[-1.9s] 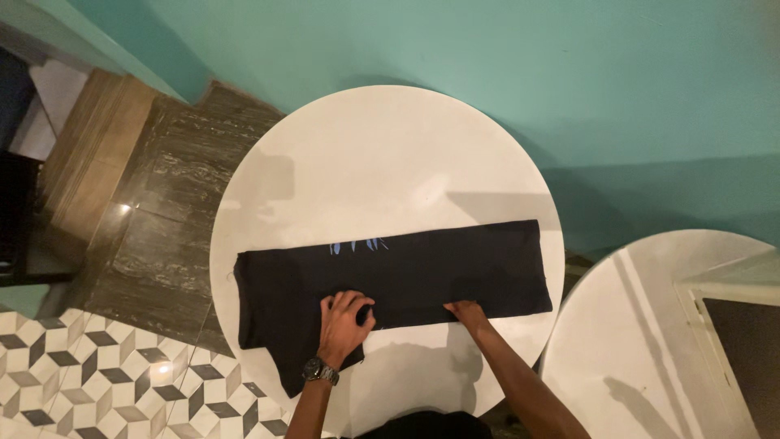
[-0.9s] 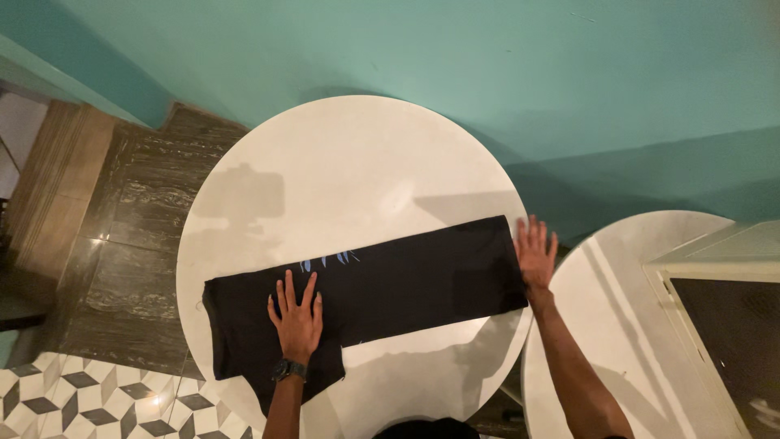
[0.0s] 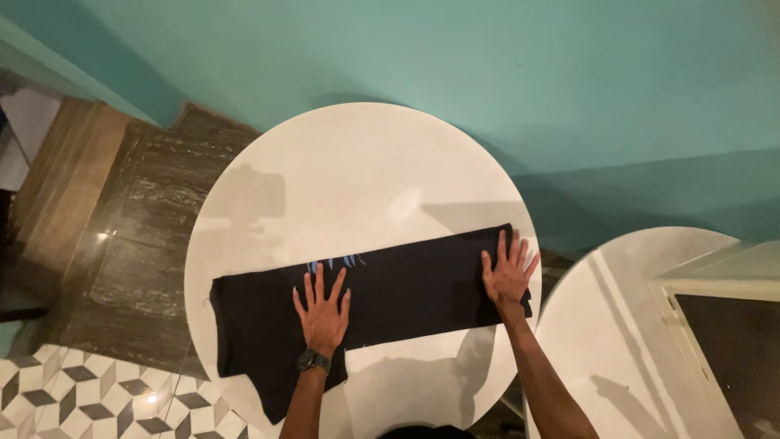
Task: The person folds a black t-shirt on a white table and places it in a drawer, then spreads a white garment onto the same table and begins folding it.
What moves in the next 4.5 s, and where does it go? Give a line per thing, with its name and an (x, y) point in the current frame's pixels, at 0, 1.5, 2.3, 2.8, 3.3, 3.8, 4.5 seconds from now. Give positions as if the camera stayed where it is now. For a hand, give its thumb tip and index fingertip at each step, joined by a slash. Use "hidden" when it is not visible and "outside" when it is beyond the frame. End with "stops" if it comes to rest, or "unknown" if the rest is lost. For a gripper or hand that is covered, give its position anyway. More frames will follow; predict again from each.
left hand: (347, 292)/(342, 268) (276, 325)/(260, 305) (278, 383)/(265, 365) (289, 416)/(286, 395) (289, 427)/(285, 406) (277, 411)/(273, 400) (253, 319)/(250, 310)
right hand: (484, 252)/(504, 230) (468, 282)/(477, 258) (414, 317)/(412, 290) (353, 374)/(340, 367) (355, 378)/(342, 369) (347, 371)/(339, 366) (330, 309)/(331, 303)

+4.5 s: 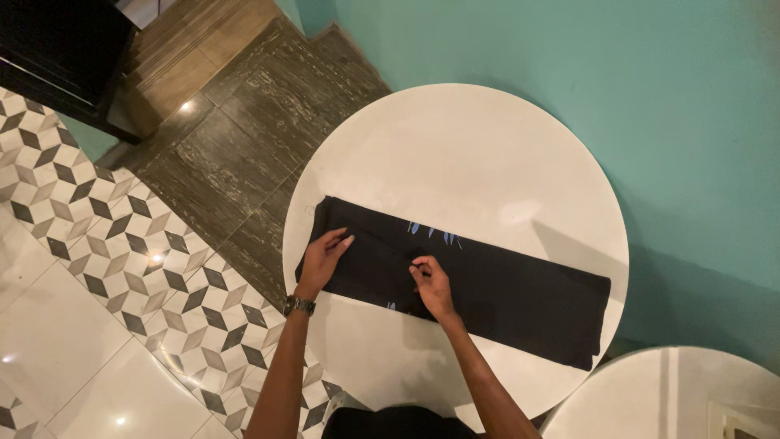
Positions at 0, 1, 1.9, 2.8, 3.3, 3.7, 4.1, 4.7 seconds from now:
black t-shirt: (453, 284) (454, 284) (458, 277) (453, 255) (440, 246) (445, 243) (448, 255) (447, 277)
left hand: (347, 242)/(344, 233) (388, 272)/(393, 247) (401, 268)/(392, 239) (438, 227)/(437, 200) (438, 232)/(435, 203) (447, 327)/(460, 305) (442, 355)/(452, 329) (442, 384)/(425, 366)
right hand: (411, 269)/(413, 265) (391, 281)/(400, 255) (478, 290)/(486, 265) (438, 274)/(441, 247) (433, 253)/(441, 227) (464, 310)/(477, 284) (465, 339)/(481, 314) (488, 383)/(490, 362)

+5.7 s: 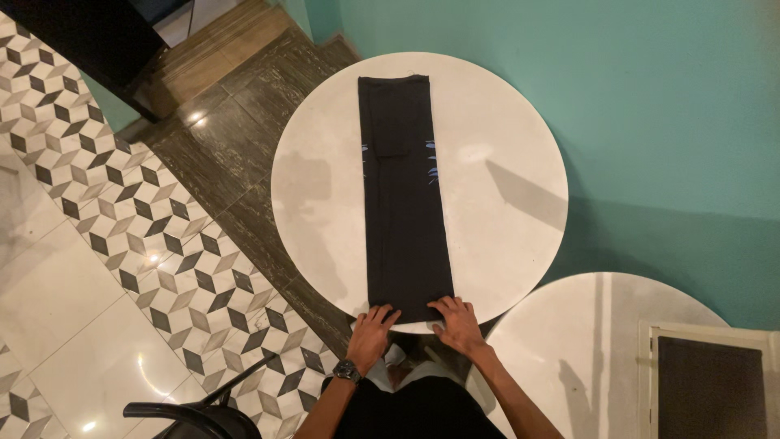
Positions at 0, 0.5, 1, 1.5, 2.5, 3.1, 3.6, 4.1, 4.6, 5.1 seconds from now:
black t-shirt: (405, 201) (404, 208) (404, 208) (400, 169) (398, 177) (398, 172) (398, 177) (399, 170) stops
left hand: (381, 334)/(398, 311) (380, 333)/(390, 322) (383, 333)/(389, 322) (373, 235)/(376, 218) (370, 188)/(371, 190) (371, 178)/(371, 175) (369, 185)/(367, 184) (360, 224)/(352, 220) (363, 240)/(358, 230) (362, 204)/(355, 196)
right hand: (436, 327)/(432, 305) (434, 335)/(426, 315) (439, 330)/(431, 315) (438, 241)/(434, 231) (424, 188)/(424, 187) (428, 181)/(427, 177) (426, 184)/(427, 181) (435, 216)/(443, 208) (435, 240)/(439, 225) (436, 211)/(439, 200)

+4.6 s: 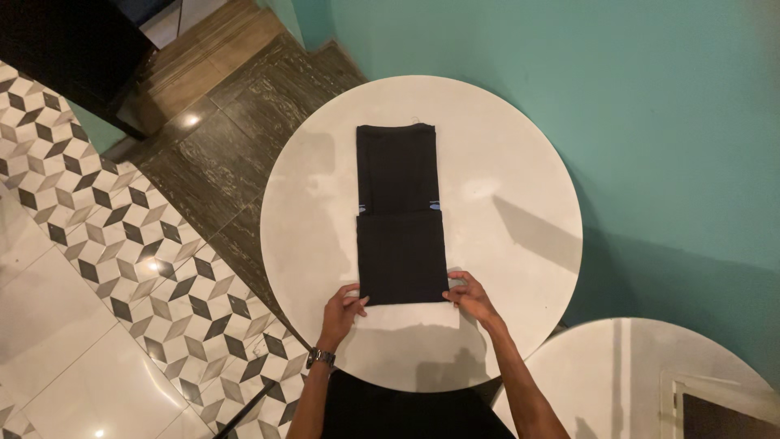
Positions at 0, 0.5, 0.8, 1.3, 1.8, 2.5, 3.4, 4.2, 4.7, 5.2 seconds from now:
left hand: (365, 300)/(359, 288) (362, 262)/(354, 252) (374, 227)/(362, 211) (381, 250)/(381, 240) (371, 234)/(366, 237) (400, 249)/(403, 227) (401, 261)/(397, 238) (399, 321)/(401, 293) (376, 321)/(382, 294) (374, 313)/(380, 296)
right hand: (445, 297)/(448, 277) (444, 265)/(446, 252) (422, 237)/(423, 223) (395, 246)/(385, 222) (409, 238)/(417, 230) (406, 257)/(416, 227) (408, 257)/(420, 231) (416, 291)/(428, 263) (427, 323)/(424, 289) (430, 318)/(418, 287)

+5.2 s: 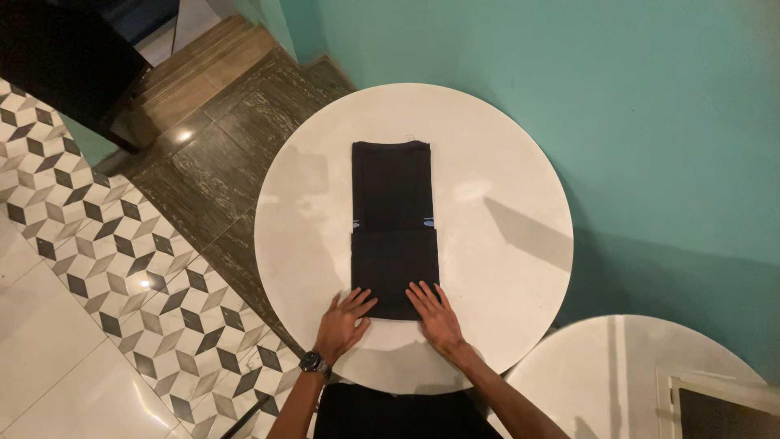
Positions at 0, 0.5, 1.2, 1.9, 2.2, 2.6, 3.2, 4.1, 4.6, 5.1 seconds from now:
black t-shirt: (394, 230) (394, 241) (392, 251) (392, 225) stops
left hand: (367, 318)/(372, 300) (367, 336)/(374, 317) (361, 319)/(367, 310) (356, 253)/(363, 244) (361, 192)/(364, 189) (358, 181)/(361, 183) (350, 186)/(346, 191) (357, 230)/(348, 237) (355, 216)/(347, 226) (354, 187)/(350, 186)
right hand: (423, 322)/(409, 290) (439, 325)/(417, 300) (425, 334)/(412, 298) (422, 282)/(416, 271) (420, 256)/(420, 262) (421, 240)/(417, 239) (425, 205)/(428, 213) (427, 202)/(429, 206) (430, 199)/(432, 207) (428, 192)/(436, 195)

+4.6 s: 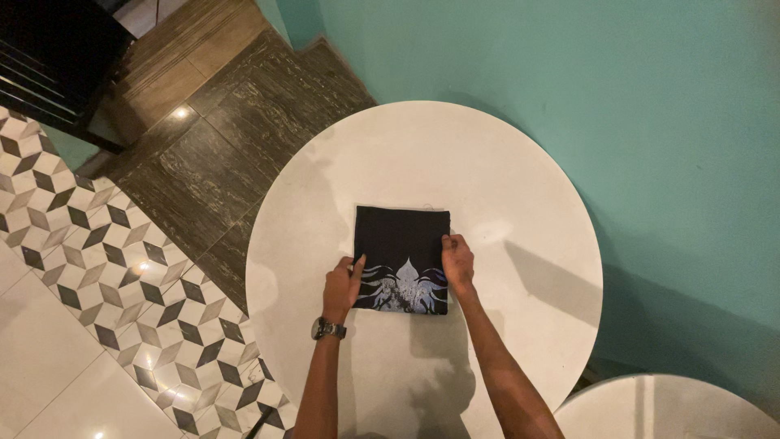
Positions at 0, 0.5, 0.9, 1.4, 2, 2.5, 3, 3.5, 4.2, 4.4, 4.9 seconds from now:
black t-shirt: (402, 260) (402, 260) (405, 258) (404, 258) (403, 264) (406, 263) (386, 289) (405, 310) (415, 307) stops
left hand: (364, 259)/(355, 266) (362, 224)/(357, 220) (405, 239)/(406, 215) (406, 258)/(398, 234) (397, 274)/(390, 250) (386, 261)/(383, 249) (415, 313)/(405, 265) (420, 326)/(408, 297) (373, 301)/(361, 290) (374, 276)/(367, 269) (368, 279)/(365, 270)
right hand: (446, 234)/(447, 239) (444, 226)/(451, 227) (408, 241)/(421, 217) (414, 253)/(432, 229) (409, 273)/(425, 247) (402, 267)/(416, 246) (414, 263)/(392, 267) (463, 273)/(437, 273) (454, 289)/(463, 281) (449, 280)/(458, 275) (456, 284)/(472, 273)

